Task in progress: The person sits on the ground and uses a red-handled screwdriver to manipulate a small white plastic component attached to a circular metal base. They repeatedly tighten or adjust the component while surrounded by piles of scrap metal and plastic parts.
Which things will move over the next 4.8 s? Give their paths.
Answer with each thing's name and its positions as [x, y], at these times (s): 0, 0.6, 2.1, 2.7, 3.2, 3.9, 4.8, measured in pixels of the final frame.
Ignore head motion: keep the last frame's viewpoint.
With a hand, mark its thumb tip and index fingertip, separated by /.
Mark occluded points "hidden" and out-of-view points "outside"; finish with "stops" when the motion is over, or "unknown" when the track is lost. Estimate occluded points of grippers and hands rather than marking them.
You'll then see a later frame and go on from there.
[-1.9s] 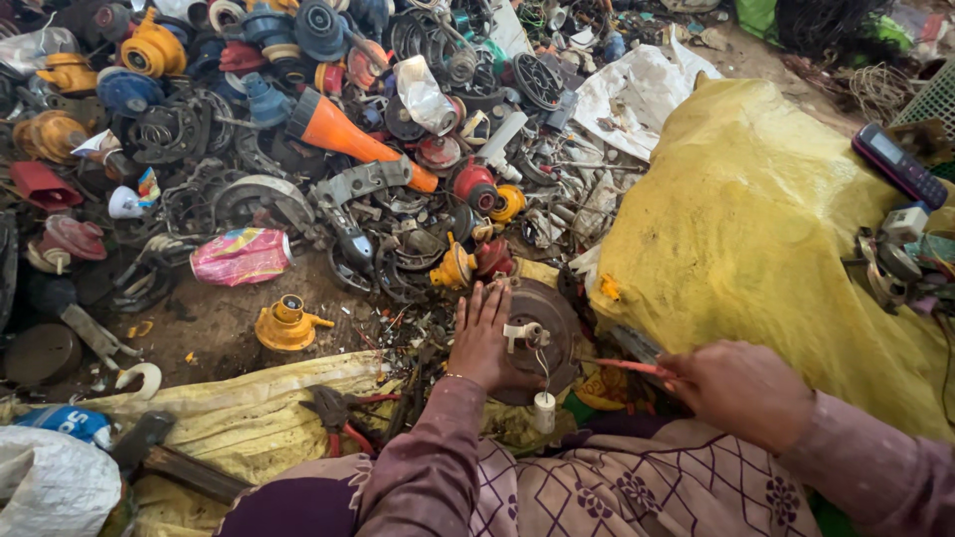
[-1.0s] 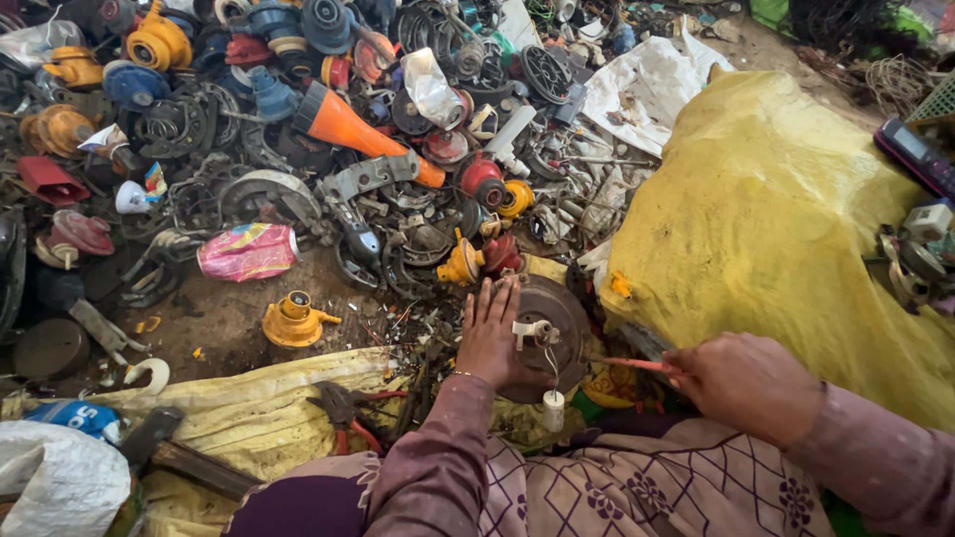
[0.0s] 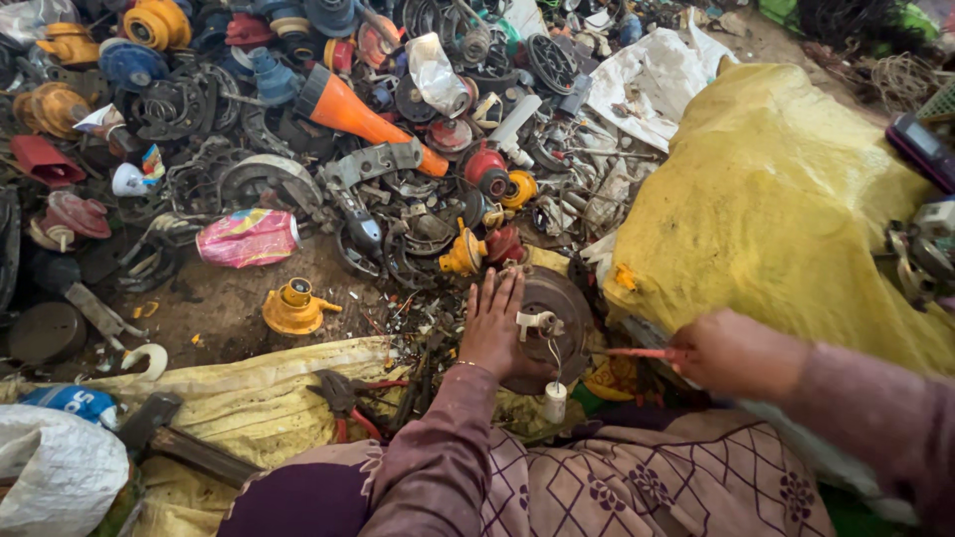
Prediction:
round metal motor base with white wired component: [540, 330] [541, 329] [542, 328] [540, 330] [540, 330] [536, 325] [519, 317]
left hand: [551, 376]/[515, 271] [549, 371]/[516, 269] [546, 372]/[516, 270] [546, 372]/[518, 271] [544, 371]/[517, 271] [541, 369]/[515, 266] [570, 341]/[593, 296]
right hand: [668, 362]/[668, 360] [700, 365]/[702, 358] [656, 374]/[661, 353] [643, 382]/[648, 370] [639, 359]/[671, 349] [648, 385]/[643, 378] [635, 358]/[629, 342]

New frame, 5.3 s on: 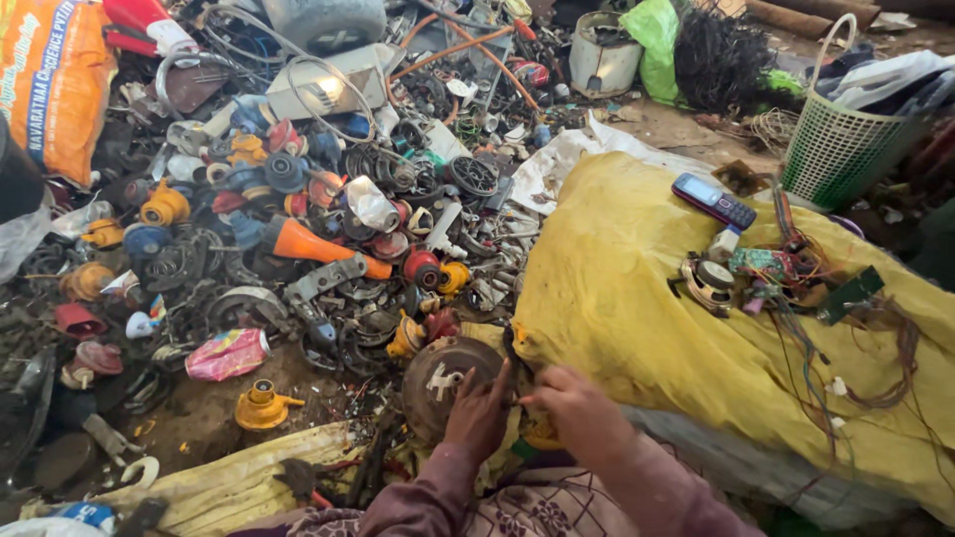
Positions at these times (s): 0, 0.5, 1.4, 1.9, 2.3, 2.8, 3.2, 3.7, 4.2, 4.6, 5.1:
left hand: [507, 402]/[509, 350] [505, 400]/[510, 359] [498, 407]/[515, 373] [497, 412]/[520, 374] [506, 411]/[517, 373] [503, 410]/[520, 370] [500, 417]/[517, 372] [498, 417]/[519, 373] [508, 412]/[516, 387] [509, 416]/[511, 409] [503, 424]/[506, 411]
right hand: [545, 406]/[542, 402] [639, 457]/[645, 446] [628, 441]/[634, 429] [635, 466]/[645, 462] [647, 479]/[650, 471] stops

